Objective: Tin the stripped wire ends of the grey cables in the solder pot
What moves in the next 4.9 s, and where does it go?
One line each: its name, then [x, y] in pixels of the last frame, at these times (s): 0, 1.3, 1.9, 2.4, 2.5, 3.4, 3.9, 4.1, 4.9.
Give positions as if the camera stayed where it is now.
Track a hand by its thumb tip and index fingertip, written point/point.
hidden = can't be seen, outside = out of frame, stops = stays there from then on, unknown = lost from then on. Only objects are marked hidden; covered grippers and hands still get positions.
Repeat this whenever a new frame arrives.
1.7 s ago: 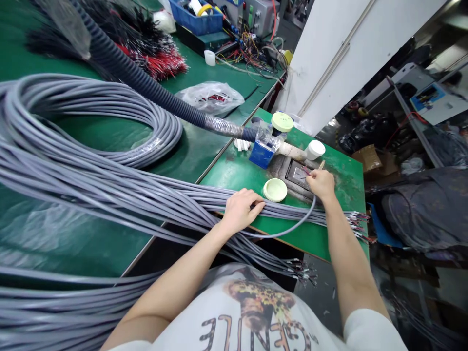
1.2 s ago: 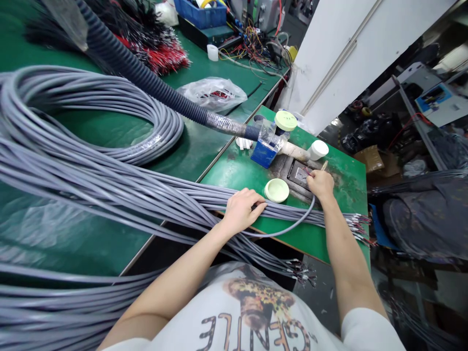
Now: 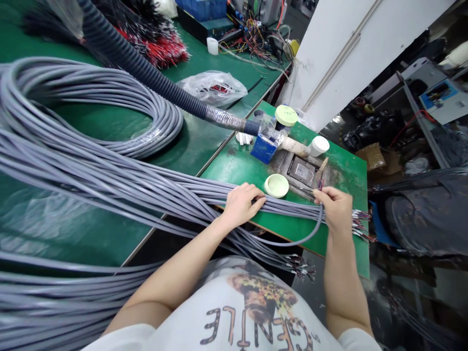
grey cable with stripped wire ends: [311, 235] [290, 256] [289, 270] [282, 268] [279, 268] [280, 262] [291, 253] [288, 251] [284, 249]
left hand: [266, 198]/[264, 200] [292, 219]/[292, 210] [303, 247]/[303, 255] [296, 247]/[295, 256] [293, 247]/[294, 255] [290, 241]/[291, 244] [297, 238]/[293, 240] [293, 234]/[290, 236] [284, 208]/[288, 210]
right hand: [315, 190]/[316, 198] [300, 221]/[301, 203] [304, 233]/[299, 226] [321, 210]/[324, 218] [323, 212]/[323, 214] [313, 207]/[317, 219] [294, 221]/[294, 227] [298, 220]/[295, 227] [287, 228]/[279, 221]

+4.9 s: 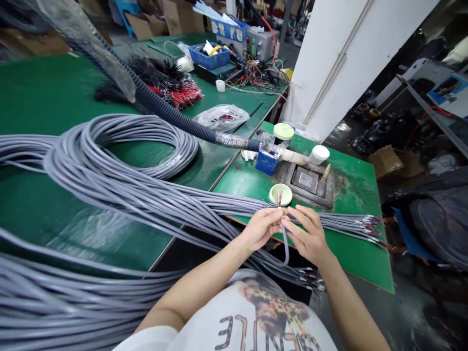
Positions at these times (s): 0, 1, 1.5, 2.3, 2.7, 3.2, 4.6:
grey cable with stripped wire ends: [287, 252] [290, 218] [290, 217] [288, 193] [287, 190] [285, 191] [303, 272]
left hand: [284, 212]/[289, 214] [253, 205]/[255, 201] [252, 204]/[254, 200] [252, 205]/[252, 201] [252, 206]/[252, 202] [252, 206]/[252, 201] [287, 228]/[286, 233]
right hand: [290, 232]/[279, 224] [293, 180]/[290, 181] [288, 178]/[287, 181] [321, 166]/[319, 172] [320, 167]/[318, 172] [320, 168]/[317, 173] [299, 261]/[294, 251]

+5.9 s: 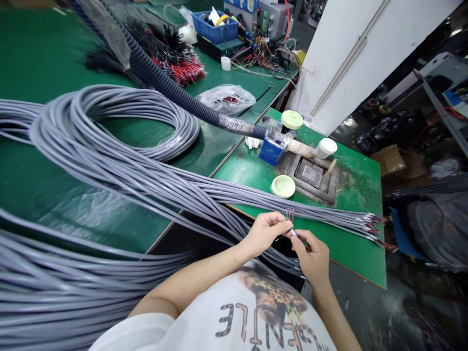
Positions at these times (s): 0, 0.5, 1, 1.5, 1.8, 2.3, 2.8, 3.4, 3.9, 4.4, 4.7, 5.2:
grey cable with stripped wire ends: [300, 261] [300, 259] [301, 263] [301, 261] [301, 259] [300, 250] [299, 245] [299, 245] [306, 247] [309, 238] [303, 230] [303, 228]
left hand: [292, 222]/[287, 231] [292, 222]/[287, 226] [289, 213]/[289, 217] [289, 217]/[287, 221] [288, 216]/[287, 225] [289, 218]/[287, 222] [291, 220]/[291, 219] [293, 223]/[290, 222] [300, 226]/[294, 222] [280, 203]/[280, 202] [270, 198]/[272, 196] [269, 198]/[272, 196]
right hand: [293, 238]/[289, 236] [296, 233]/[291, 240] [295, 234]/[289, 239] [294, 232]/[288, 238] [294, 231]/[289, 240] [294, 232]/[288, 237] [293, 233]/[289, 240] [294, 234]/[290, 240] [296, 226]/[295, 218] [303, 195]/[300, 197] [290, 183]/[290, 188] [291, 181]/[290, 185]

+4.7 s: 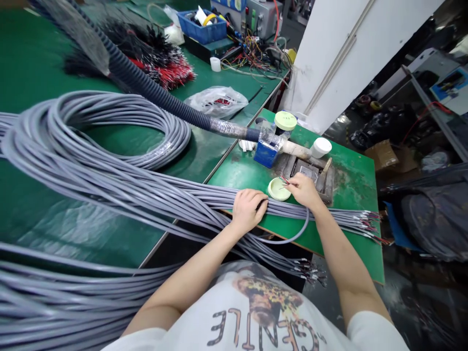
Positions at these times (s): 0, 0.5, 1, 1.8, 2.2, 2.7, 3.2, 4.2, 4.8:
grey cable with stripped wire ends: [301, 232] [301, 230] [305, 218] [307, 221] [341, 281] [297, 296] hidden hidden hidden
grey cable with stripped wire ends: hidden hidden hidden hidden hidden hidden [335, 259] [298, 284] [298, 282]
left hand: [267, 202]/[268, 199] [266, 202]/[269, 199] [266, 202]/[268, 199] [266, 202]/[269, 199] [269, 206]/[271, 203] [305, 215]/[304, 209] [308, 257]/[308, 253] [302, 232]/[295, 231] [303, 245]/[304, 244]
right hand: [286, 185]/[286, 190] [287, 183]/[286, 187] [315, 174]/[315, 177] [318, 175]/[319, 181] [380, 251]/[368, 256] [302, 283]/[301, 295] [375, 247]/[360, 233] [297, 248]/[293, 261] [297, 246]/[295, 265]

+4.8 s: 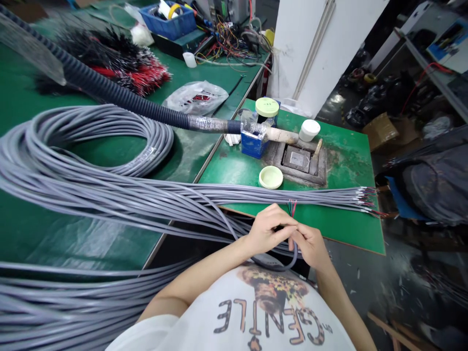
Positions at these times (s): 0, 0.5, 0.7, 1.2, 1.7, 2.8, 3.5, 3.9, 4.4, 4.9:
grey cable with stripped wire ends: [292, 262] [292, 265] [292, 264] [291, 264] [295, 254] [302, 231] [297, 218] [299, 216] [306, 203] [307, 203]
left hand: [294, 227]/[295, 227] [289, 219]/[284, 221] [287, 218]/[283, 221] [287, 219]/[283, 219] [290, 217]/[285, 218] [262, 195]/[262, 196] [256, 191]/[255, 192] stops
right hand: [290, 230]/[291, 248] [288, 233]/[283, 242] [288, 233]/[283, 242] [287, 233]/[282, 242] [288, 229]/[291, 222] [287, 181]/[293, 195] [273, 173]/[276, 178] [281, 167]/[286, 175] [309, 156]/[309, 161] [306, 158]/[307, 162]

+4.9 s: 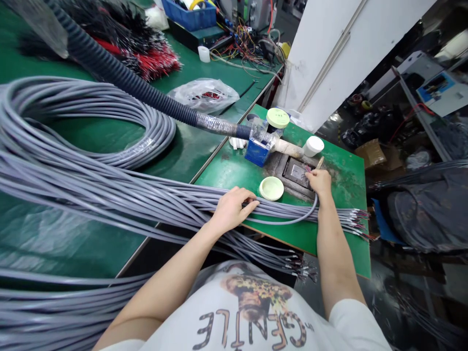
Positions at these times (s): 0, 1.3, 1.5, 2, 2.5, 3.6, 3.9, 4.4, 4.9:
grey cable with stripped wire ends: [302, 217] [308, 233] [308, 248] [298, 271] [291, 268] [283, 261] [284, 263] [284, 263] [271, 267]
left hand: [258, 203]/[256, 202] [258, 203]/[256, 202] [264, 206]/[264, 205] [284, 216]/[286, 217] [284, 220]/[297, 228] [289, 235]/[290, 237] [291, 236]/[290, 239] [278, 228]/[284, 231] [267, 226]/[270, 236]
right hand: [308, 173]/[307, 177] [309, 179]/[310, 191] [303, 194]/[304, 207] [289, 219]/[286, 229] [282, 237]/[281, 250] [304, 216]/[301, 216] [289, 221]/[287, 226] [294, 240]/[290, 238] [287, 249]/[277, 244]

